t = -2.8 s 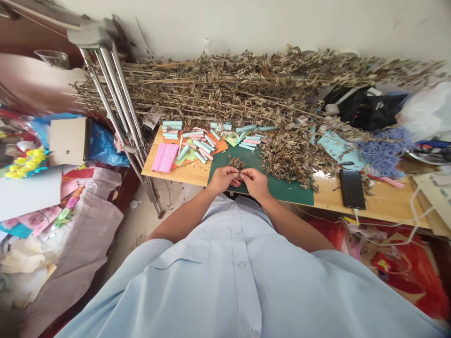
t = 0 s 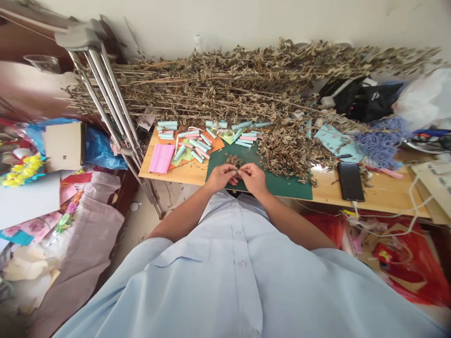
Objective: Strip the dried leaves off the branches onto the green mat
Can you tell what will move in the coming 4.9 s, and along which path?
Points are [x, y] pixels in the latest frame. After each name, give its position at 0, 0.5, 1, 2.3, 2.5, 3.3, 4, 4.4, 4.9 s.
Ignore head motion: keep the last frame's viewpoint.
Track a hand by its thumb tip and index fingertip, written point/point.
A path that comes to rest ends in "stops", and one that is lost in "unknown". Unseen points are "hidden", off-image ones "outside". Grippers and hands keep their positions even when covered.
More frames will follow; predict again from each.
right hand: [239, 171]/[241, 170] [239, 171]/[242, 166] [242, 169]/[245, 165] [241, 172]/[242, 169] [245, 179]/[245, 175] [246, 181]/[241, 178] [245, 163]/[243, 164] [245, 160]/[239, 158] [238, 172]/[234, 168]

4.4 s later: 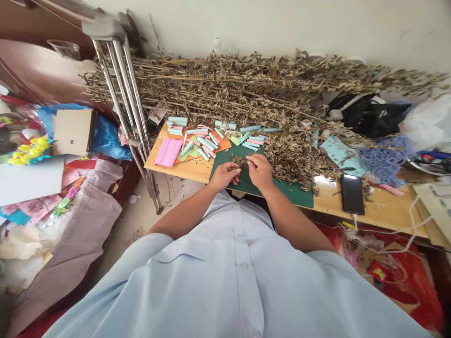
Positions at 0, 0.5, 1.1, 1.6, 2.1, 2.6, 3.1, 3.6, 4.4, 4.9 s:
right hand: [250, 162]/[245, 159] [243, 172]/[238, 168] [244, 172]/[240, 171] [244, 172]/[240, 173] [243, 174]/[242, 171] [245, 168]/[246, 166] [242, 173]/[240, 171] stops

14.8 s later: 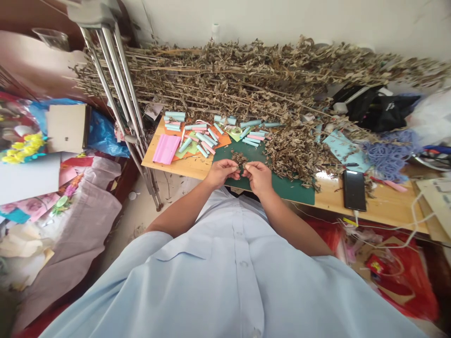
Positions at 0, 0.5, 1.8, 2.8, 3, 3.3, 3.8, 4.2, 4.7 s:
left hand: [239, 168]/[236, 166] [241, 169]/[239, 166] [232, 161]/[233, 161] [229, 140]/[244, 141] [227, 139]/[242, 138] [222, 140]/[241, 141] [233, 173]/[240, 156] [234, 164]/[240, 160] [233, 167]/[236, 158]
right hand: [246, 165]/[247, 166] [241, 169]/[240, 167] [251, 165]/[246, 164] [256, 167]/[251, 162] [236, 179]/[232, 166] [227, 182]/[227, 162] [245, 169]/[245, 154] [244, 165]/[241, 158] [244, 167]/[242, 152]

